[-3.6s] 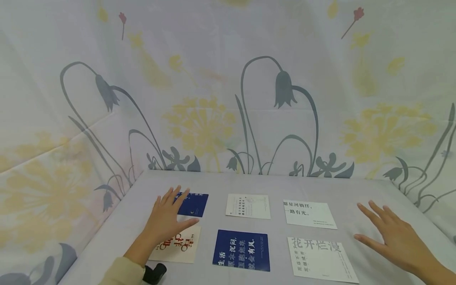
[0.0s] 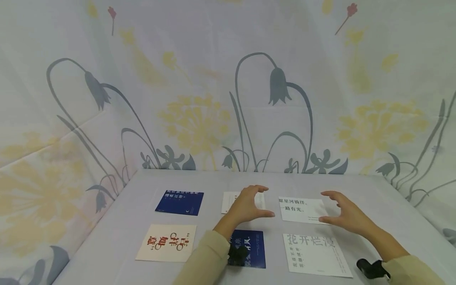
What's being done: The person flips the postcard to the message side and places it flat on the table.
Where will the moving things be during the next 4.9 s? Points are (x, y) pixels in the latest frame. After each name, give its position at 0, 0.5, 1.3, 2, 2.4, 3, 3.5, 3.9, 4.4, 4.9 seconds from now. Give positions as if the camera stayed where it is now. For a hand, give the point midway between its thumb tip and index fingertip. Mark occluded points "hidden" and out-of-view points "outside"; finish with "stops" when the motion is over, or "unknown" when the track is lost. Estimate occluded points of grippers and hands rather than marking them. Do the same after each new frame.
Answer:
white postcard with two lines of dark Chinese text: (304, 211) (304, 211) (304, 211) (302, 210) (302, 209) (303, 208) (306, 208) (307, 205) (307, 200) (307, 196)
left hand: (273, 200) (281, 204) (289, 211) (286, 212) (287, 212) (288, 209) (288, 206) (287, 200) (285, 195) (285, 193)
right hand: (321, 205) (318, 206) (317, 211) (317, 217) (317, 215) (320, 211) (325, 210) (331, 202) (331, 200) (333, 196)

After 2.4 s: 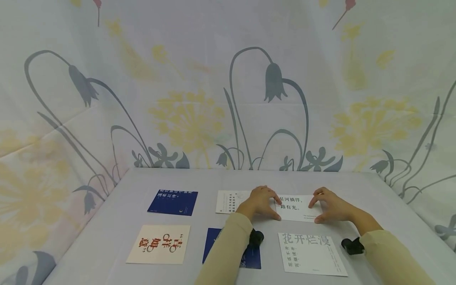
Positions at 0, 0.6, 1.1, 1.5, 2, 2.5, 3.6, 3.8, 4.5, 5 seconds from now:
white postcard with two lines of dark Chinese text: (297, 208) (299, 206) (301, 207) (302, 203) (303, 199) (303, 195) (303, 197) stops
left hand: (282, 210) (284, 208) (283, 205) (282, 199) (280, 194) (281, 192) (279, 193) (279, 193) (279, 194) (280, 197)
right hand: (312, 214) (315, 209) (321, 208) (326, 201) (327, 199) (329, 194) (328, 196) (327, 196) (328, 195) (325, 198)

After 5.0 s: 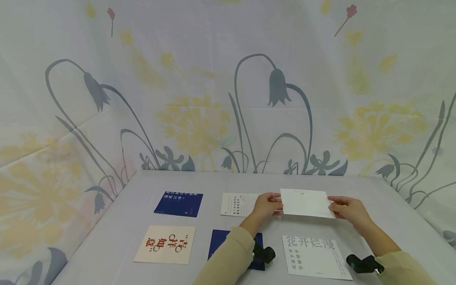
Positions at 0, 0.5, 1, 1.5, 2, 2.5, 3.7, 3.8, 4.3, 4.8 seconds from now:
left hand: (283, 200) (282, 204) (282, 207) (282, 206) (281, 205) (281, 205) (286, 221) (286, 223) (293, 245) (294, 258)
right hand: (330, 201) (327, 204) (324, 207) (324, 207) (325, 207) (325, 208) (327, 228) (328, 231) (328, 246) (330, 261)

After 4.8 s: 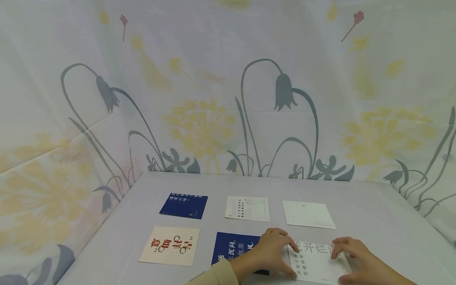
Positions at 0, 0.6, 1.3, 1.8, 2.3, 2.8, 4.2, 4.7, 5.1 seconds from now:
white postcard with large gray Chinese heading: (321, 262) (320, 262) (320, 258) (320, 249) (320, 245) (319, 240) (319, 239) (322, 242) (322, 244)
left hand: (299, 263) (297, 263) (299, 255) (296, 246) (293, 238) (292, 236) (292, 237) (293, 239) (293, 241)
right hand: (336, 267) (337, 270) (338, 257) (345, 243) stops

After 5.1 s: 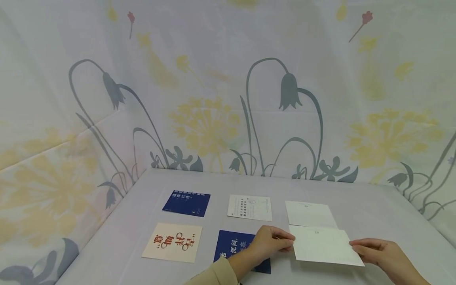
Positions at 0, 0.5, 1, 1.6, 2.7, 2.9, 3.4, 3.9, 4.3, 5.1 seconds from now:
white postcard with large gray Chinese heading: (324, 245) (325, 247) (326, 253) (325, 258) (326, 263) (320, 266) stops
left hand: (295, 241) (293, 236) (294, 239) (295, 246) (298, 248) (298, 244) (289, 237) (280, 230) (271, 225) (252, 217)
right hand: (350, 243) (350, 241) (349, 247) (349, 251) (348, 253) (346, 247) (332, 242) (319, 237) (309, 232) (291, 226)

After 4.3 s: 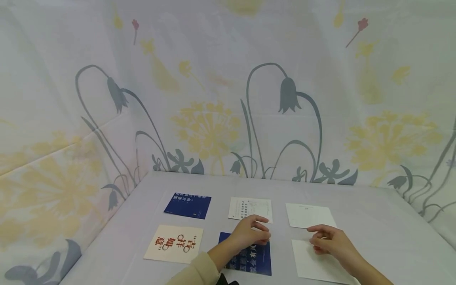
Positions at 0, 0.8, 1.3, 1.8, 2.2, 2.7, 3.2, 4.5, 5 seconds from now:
left hand: (271, 226) (253, 219) (241, 213) (238, 205) (237, 203) (239, 205) (236, 211) stops
right hand: (310, 234) (291, 228) (284, 221) (278, 214) (274, 209) (272, 206) (267, 212) (266, 216) (266, 211)

